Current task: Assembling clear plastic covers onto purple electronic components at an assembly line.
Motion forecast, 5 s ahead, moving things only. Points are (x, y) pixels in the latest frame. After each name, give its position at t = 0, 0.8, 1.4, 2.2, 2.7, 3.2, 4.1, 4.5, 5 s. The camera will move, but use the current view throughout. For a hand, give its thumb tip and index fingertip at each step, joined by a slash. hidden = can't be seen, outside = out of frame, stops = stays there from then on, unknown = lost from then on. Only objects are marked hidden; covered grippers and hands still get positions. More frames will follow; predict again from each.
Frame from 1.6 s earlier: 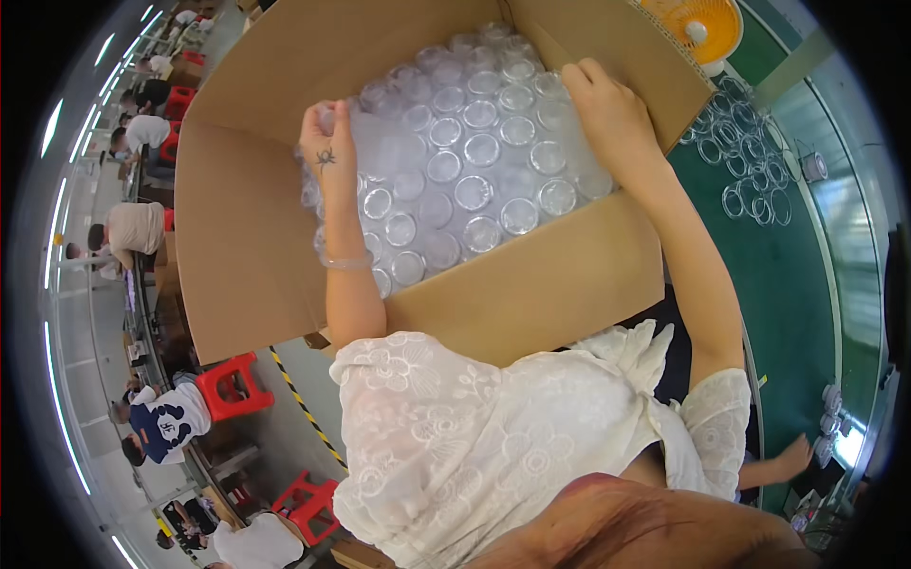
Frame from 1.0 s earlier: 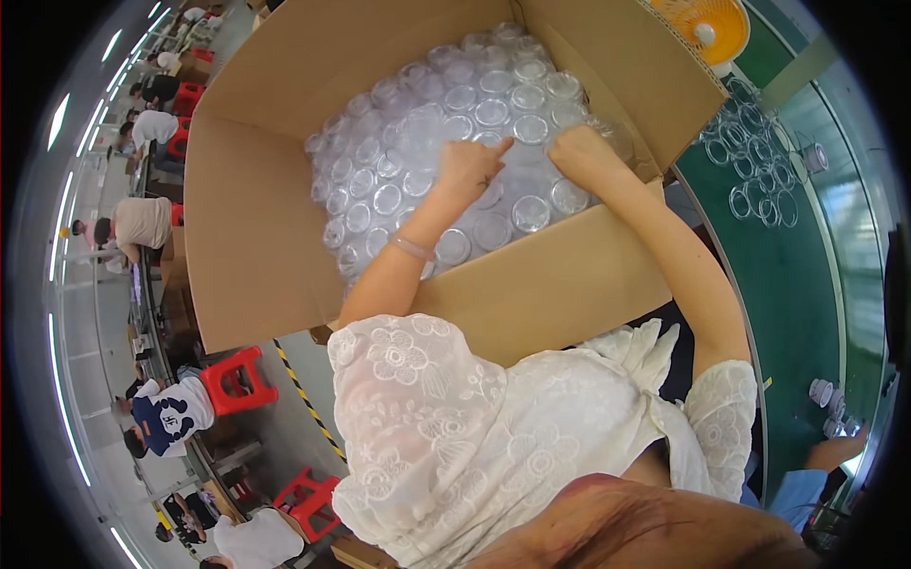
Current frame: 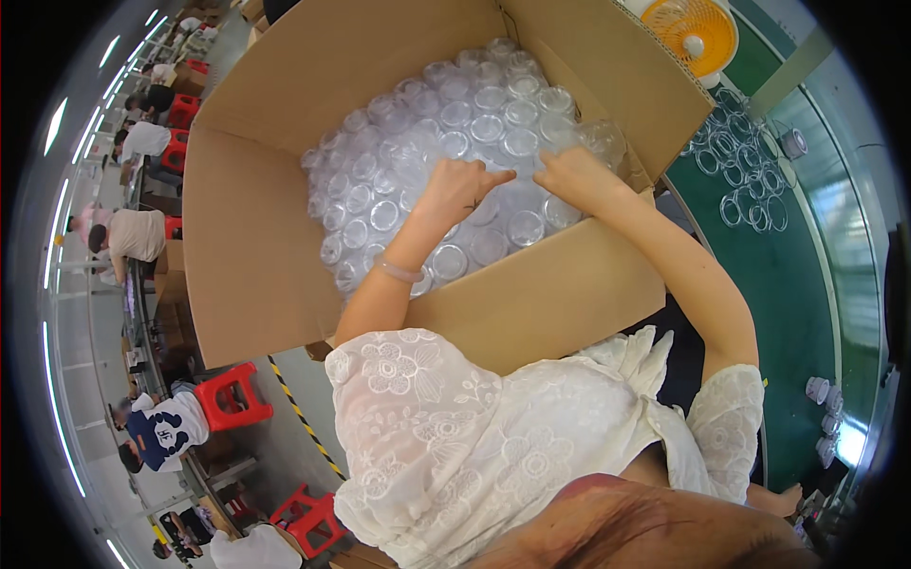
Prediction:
bunch of thin translucent plastic bags: (416, 168) (428, 158) (406, 185) (386, 189) (357, 184) (369, 172) (377, 177) (365, 184) (394, 187)
smaller bunch of translucent plastic bags: (592, 148) (555, 176) (542, 180) (558, 153) (557, 182) (558, 184) (563, 182) (556, 167) (555, 174)
left hand: (476, 183)/(512, 171) (411, 119)/(400, 123) (484, 209)/(483, 204) (474, 191)/(457, 185) (413, 127)/(391, 150) (341, 125)/(317, 125) (468, 196)/(459, 175) (465, 179)/(443, 173) (439, 128)/(413, 145)
right hand: (553, 180)/(556, 181) (544, 142)/(569, 140) (503, 157)/(532, 147) (524, 112)/(533, 104) (513, 154)/(518, 127) (520, 172)/(503, 159) (519, 160)/(528, 140) (525, 122)/(549, 119) (530, 105)/(565, 114)

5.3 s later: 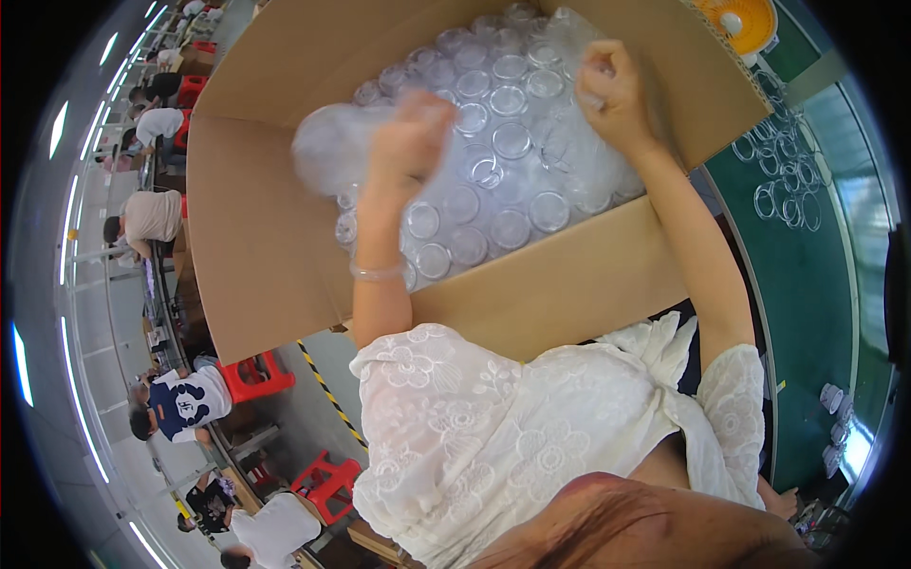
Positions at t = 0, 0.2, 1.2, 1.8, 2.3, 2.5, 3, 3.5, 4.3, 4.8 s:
bunch of thin translucent plastic bags: (356, 149) (424, 174) (411, 180) (399, 168) (376, 163) (343, 180) (391, 173) (359, 172) (412, 179) (430, 178)
smaller bunch of translucent plastic bags: (587, 135) (585, 163) (599, 152) (581, 149) (577, 150) (577, 135) (609, 155) (605, 157) (600, 160) (597, 148)
left hand: (446, 130)/(440, 128) (511, 210)/(513, 201) (470, 217)/(474, 220) (459, 213)/(471, 209) (461, 200)/(450, 192) (425, 152)/(403, 160) (357, 125)/(348, 147) (331, 124)/(329, 141) (498, 203)/(501, 202) (519, 218)/(527, 213)
right hand: (574, 80)/(588, 81) (562, 122)/(542, 114) (542, 198)/(554, 186) (568, 202)/(563, 184) (542, 134)/(566, 124) (564, 99)/(577, 94) (575, 180)/(581, 170) (568, 179)/(572, 163) (585, 178)/(583, 148) (591, 161)/(583, 145)

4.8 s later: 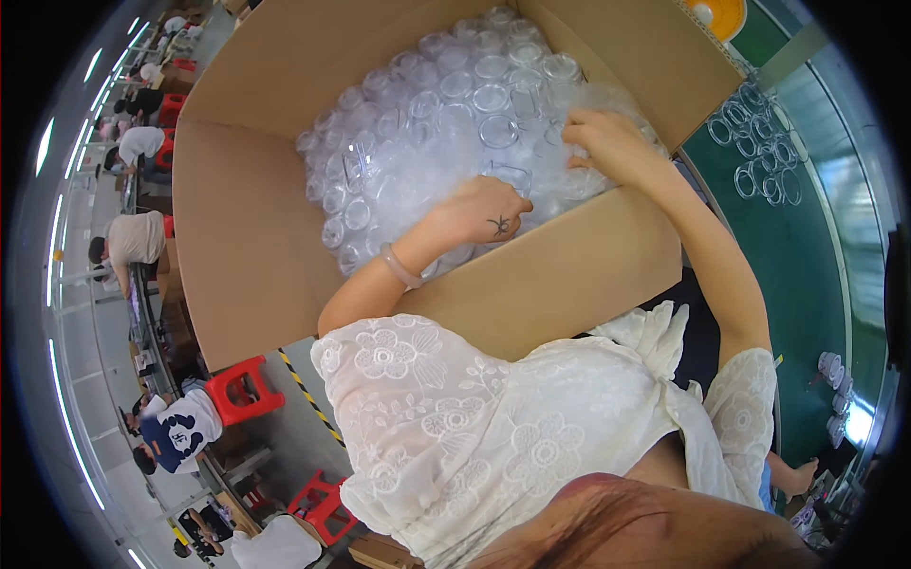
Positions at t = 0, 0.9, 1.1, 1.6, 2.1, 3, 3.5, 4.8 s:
bunch of thin translucent plastic bags: (420, 178) (421, 158) (415, 170) (443, 188) (407, 151) (419, 138) (434, 105) (702, 366)
smaller bunch of translucent plastic bags: (584, 142) (587, 143) (574, 140) (580, 139) (575, 129) (564, 139) (575, 128) hidden
left hand: (510, 215)/(517, 211) (513, 203)/(496, 184) (513, 189)/(487, 180) (484, 154)/(489, 150) (411, 95)/(398, 104) (525, 183)/(550, 162) (392, 90)/(382, 93) (693, 367)/(699, 368)
right hand: (578, 155)/(570, 140) (603, 149)/(610, 136) (590, 147)/(592, 135) (595, 135)/(591, 119) (585, 119)/(587, 106) (558, 93)/(555, 99) (585, 104)/(582, 99) (731, 445)/(742, 419)

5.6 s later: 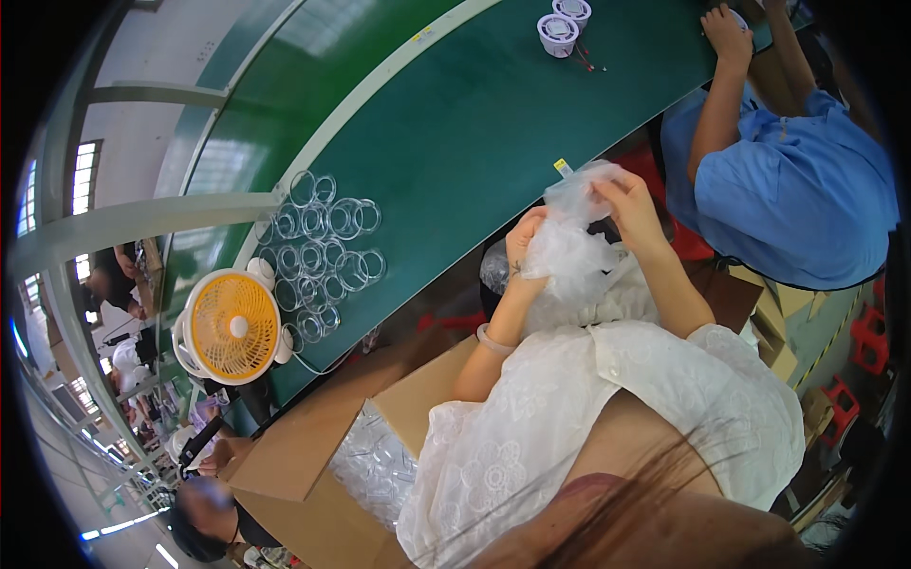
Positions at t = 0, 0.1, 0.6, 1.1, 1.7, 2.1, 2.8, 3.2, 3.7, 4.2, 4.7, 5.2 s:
bunch of thin translucent plastic bags: (569, 245) (557, 244) (584, 254) (534, 250) (516, 228) (544, 209) (511, 194) (514, 165) (467, 178) (465, 177) (480, 175) (475, 168)
left hand: (554, 225)/(557, 223) (535, 219)/(538, 213) (584, 250)/(571, 200) (533, 239)/(539, 210) (534, 199)/(533, 172) (556, 204)/(548, 183) (508, 180)/(496, 163) (528, 188)/(504, 163) (453, 179)/(440, 159) (463, 185)/(442, 168) (473, 193)/(476, 161) (471, 186)/(454, 161)
right hand: (596, 181)/(587, 172) (623, 159)/(613, 153) (587, 196)/(582, 193) (558, 254)/(564, 249) (548, 281)/(551, 277) (571, 203)/(587, 200) (551, 251)/(534, 212) (509, 168)/(513, 158) (542, 195)/(501, 160) (517, 205)/(512, 161) (487, 175)/(482, 159) (517, 160)/(545, 129)

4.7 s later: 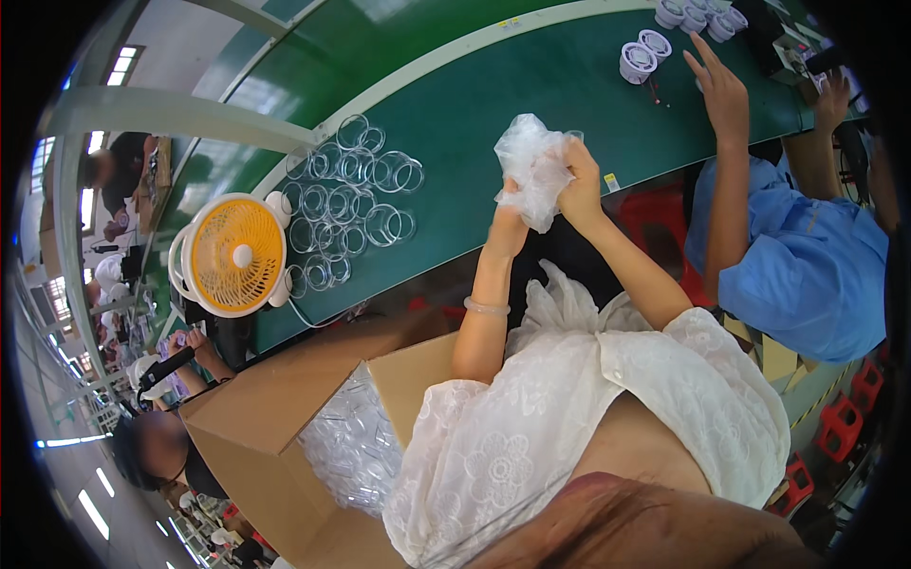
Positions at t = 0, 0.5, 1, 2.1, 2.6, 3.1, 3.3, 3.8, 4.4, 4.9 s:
bunch of thin translucent plastic bags: (534, 168) (529, 161) (523, 161) (515, 177) (518, 175) (511, 175) (527, 174) (537, 160) (546, 166) (559, 183)
left hand: (524, 182)/(530, 155) (521, 176)/(511, 149) (529, 181)/(524, 163) (519, 194)/(513, 164) (522, 181)/(511, 161) (517, 183)/(519, 165) (523, 184)/(535, 158) (527, 172)/(524, 168) (517, 171)/(527, 148) (540, 186)/(517, 163)
right hand: (540, 170)/(540, 154) (570, 165)/(604, 144) (549, 191)/(553, 176) (543, 199)/(542, 163) (554, 182)/(554, 176) (534, 270)/(516, 239) (556, 228)/(556, 220) (549, 200)/(571, 155) (563, 184)/(579, 163) (570, 197)/(591, 196)

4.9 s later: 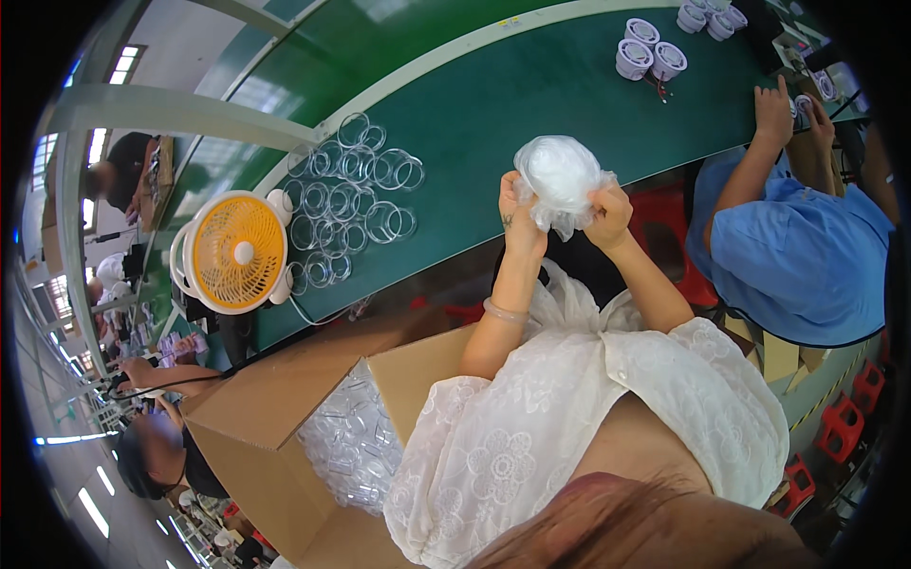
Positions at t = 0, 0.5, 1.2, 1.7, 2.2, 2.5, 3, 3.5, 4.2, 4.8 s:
bunch of thin translucent plastic bags: (559, 178) (555, 174) (583, 179) (703, 321) (723, 407) (743, 400) hidden hidden hidden hidden
clear plastic cover: (404, 171) (404, 171) (404, 171) (404, 171) (404, 171) (404, 171) (404, 171) (430, 152) (466, 99) (471, 100)
round purple electronic component: (632, 58) (632, 58) (632, 58) (632, 58) (632, 58) (632, 58) (632, 58) (627, 61) (523, 62) (526, 65)
left hand: (541, 182)/(518, 159) (544, 174)/(530, 174) (567, 200)/(558, 190) (624, 258)/(631, 238) (604, 235)/(608, 218) (569, 201)/(569, 181) (427, 194)/(391, 177) (445, 171)/(441, 165) (453, 93)/(444, 81) (445, 91)/(447, 83)
right hand: (570, 193)/(591, 191) (565, 212)/(587, 167) (573, 216)/(609, 174) (690, 339)/(708, 329) (707, 408)/(716, 409) (723, 377)/(731, 371) (646, 120)/(654, 92) (621, 73)/(615, 41) (512, 84)/(519, 18) (556, 42)/(519, 38)

